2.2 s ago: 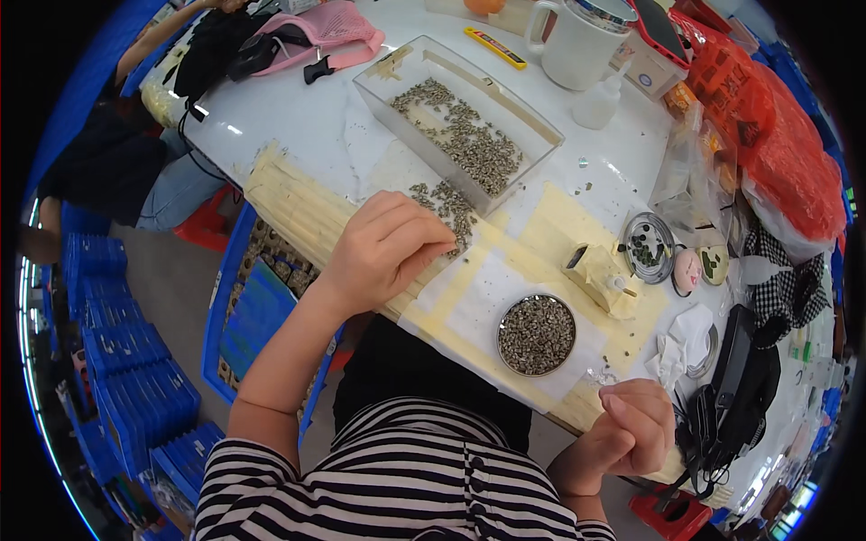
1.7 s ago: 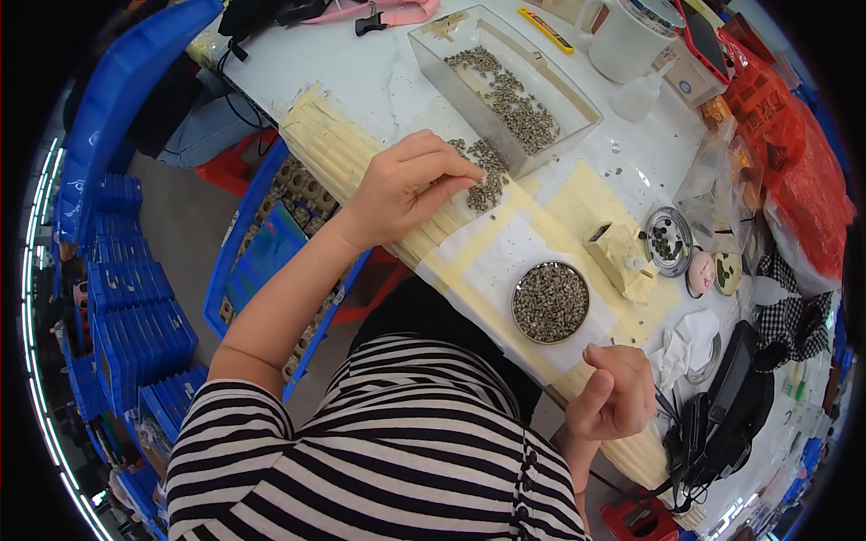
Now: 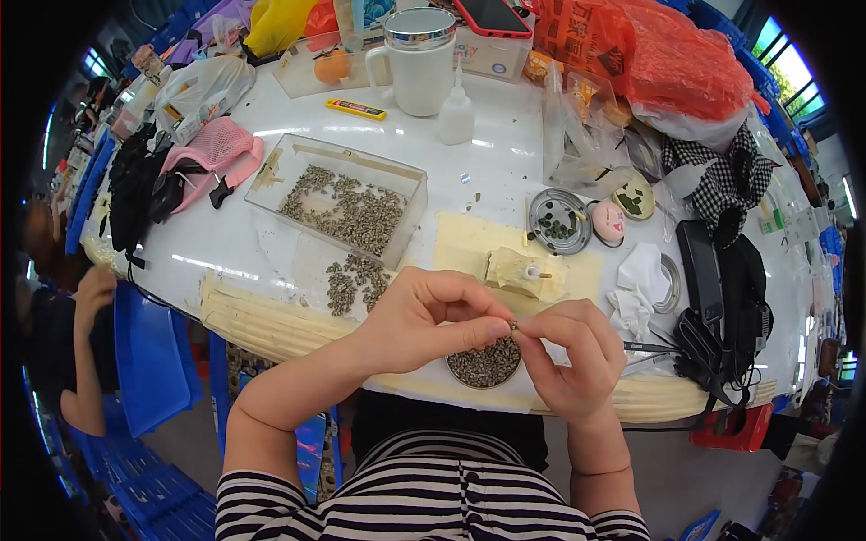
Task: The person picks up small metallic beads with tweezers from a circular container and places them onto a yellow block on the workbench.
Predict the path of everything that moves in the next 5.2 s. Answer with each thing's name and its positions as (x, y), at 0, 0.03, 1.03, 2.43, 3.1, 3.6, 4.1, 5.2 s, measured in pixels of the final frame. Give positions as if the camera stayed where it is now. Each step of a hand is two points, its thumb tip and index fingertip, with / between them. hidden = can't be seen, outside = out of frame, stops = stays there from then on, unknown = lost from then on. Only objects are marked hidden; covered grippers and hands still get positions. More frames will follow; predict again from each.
thin wooden applicator stick: (544, 275) (544, 275) (544, 275) (564, 285) (543, 323) (541, 322) (543, 321) (544, 266)
left hand: (496, 330)/(506, 319) (496, 330)/(506, 319) (495, 333)/(505, 319) (491, 317)/(500, 301) unknown
right hand: (514, 327)/(527, 323) (515, 327)/(527, 323) (515, 330)/(526, 321) (570, 289)/(581, 285) (567, 323)/(564, 310) (561, 325)/(561, 312) (565, 322)/(563, 311) (512, 328)/(502, 315)

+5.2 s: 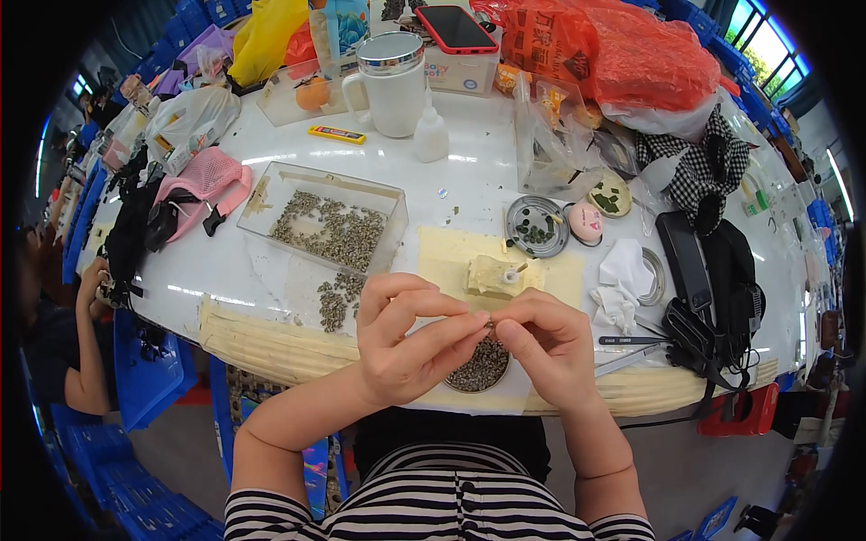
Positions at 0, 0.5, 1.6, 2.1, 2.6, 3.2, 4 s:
right hand: (495, 330)/(485, 318) (487, 336)/(486, 304) (489, 339)/(485, 317) (490, 336)/(485, 314) (485, 341)/(488, 321) (495, 331)/(486, 319) (498, 325)/(502, 328)

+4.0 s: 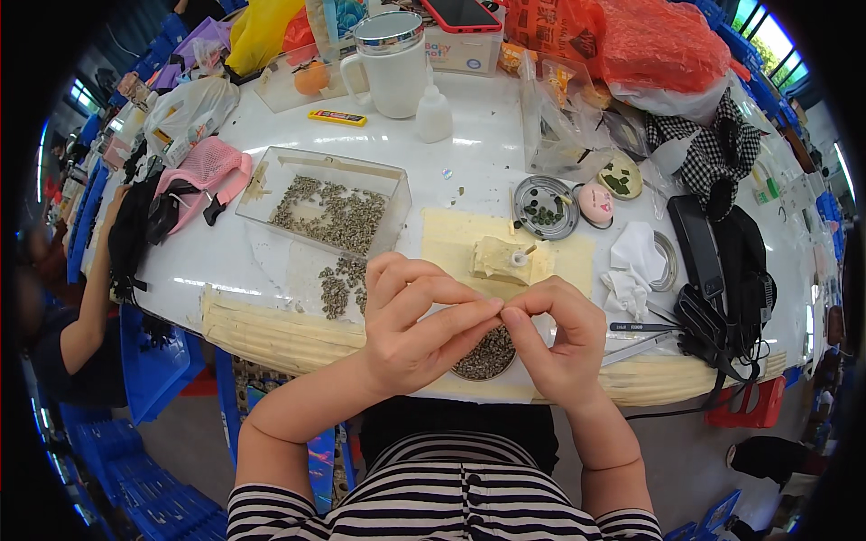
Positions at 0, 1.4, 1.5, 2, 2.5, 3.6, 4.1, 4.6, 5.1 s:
small metallic bead: (502, 308) (481, 296) (484, 295) (487, 298) (491, 304) (486, 307) (500, 321) (484, 300) (500, 318)
left hand: (487, 323)/(494, 303) (471, 305)/(479, 289) (471, 305)/(476, 288) (471, 312)/(477, 295) (472, 309)/(481, 299) (468, 321)/(479, 303) (475, 334)/(493, 313) (470, 309)/(476, 296) (472, 331)/(491, 309)
right hand: (504, 310)/(509, 313) (484, 329)/(481, 300) (491, 324)/(488, 294) (493, 323)/(488, 289) (495, 319)/(494, 295) (509, 330)/(486, 300) (503, 328)/(493, 317) (489, 325)/(488, 297) (498, 325)/(487, 307)

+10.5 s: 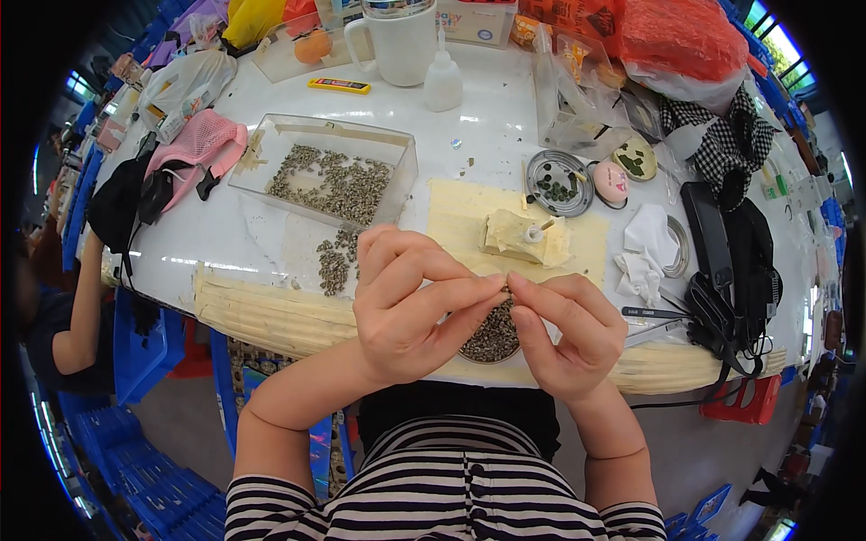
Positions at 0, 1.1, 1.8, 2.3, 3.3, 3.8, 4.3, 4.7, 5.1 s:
small metallic bead: (506, 287) (508, 289) (514, 302) (519, 307) (512, 299) (518, 303) (510, 291) (511, 291) (513, 302)
left hand: (486, 298)/(495, 283) (486, 302)/(497, 284) (495, 313)/(506, 292) (493, 315)/(511, 300) (484, 303)/(504, 291) (489, 312)/(510, 296) (482, 296)/(499, 285) unknown
right hand: (506, 307)/(512, 276) (504, 314)/(514, 289) (503, 316)/(502, 296) (506, 323)/(507, 303) (513, 306)/(510, 278) (510, 308)/(514, 299) (502, 315)/(513, 290) (506, 311)/(516, 288) (505, 314)/(505, 287)

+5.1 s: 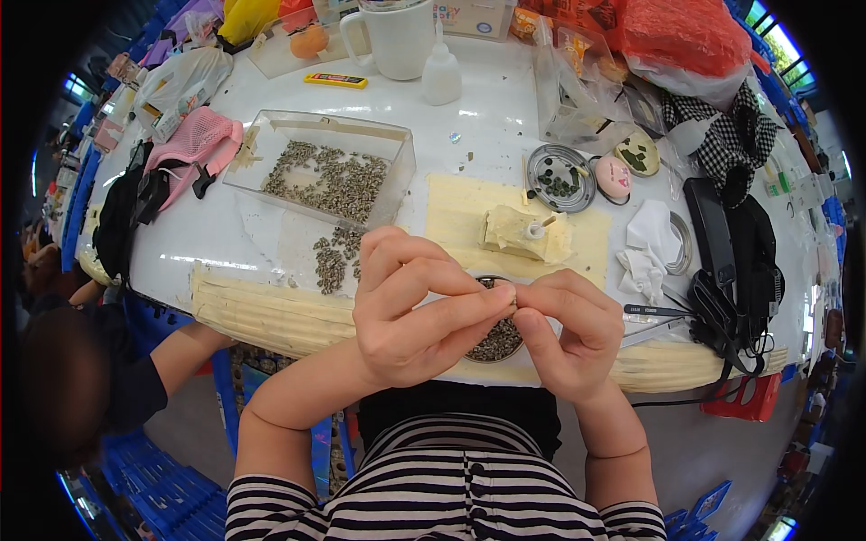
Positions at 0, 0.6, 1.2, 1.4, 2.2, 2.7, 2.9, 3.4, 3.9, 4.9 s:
small metallic bead: (514, 300) (515, 296) (510, 290) (510, 291) (515, 293) (513, 289) (512, 291) (508, 284) stops
thin wooden applicator stick: (548, 220) (548, 220) (548, 220) (548, 220) (548, 220) (548, 220) (548, 220) (548, 220) (548, 220) (566, 250)
left hand: (487, 303)/(505, 293) (485, 301)/(501, 291) (484, 298)/(498, 288) (488, 303)/(499, 287) (486, 299)/(499, 285) (488, 299)/(498, 283) (490, 301)/(501, 284) (486, 297)/(496, 279) (489, 296)/(495, 279) (487, 286)/(498, 271)
right hand: (505, 313)/(505, 285) (507, 309)/(520, 292) (502, 314)/(511, 287) (505, 310)/(516, 285) (516, 308)/(521, 290) (518, 301)/(520, 283) (516, 296)/(513, 278) (515, 302)/(516, 281) (522, 291)/(516, 271) (585, 246)/(589, 242)

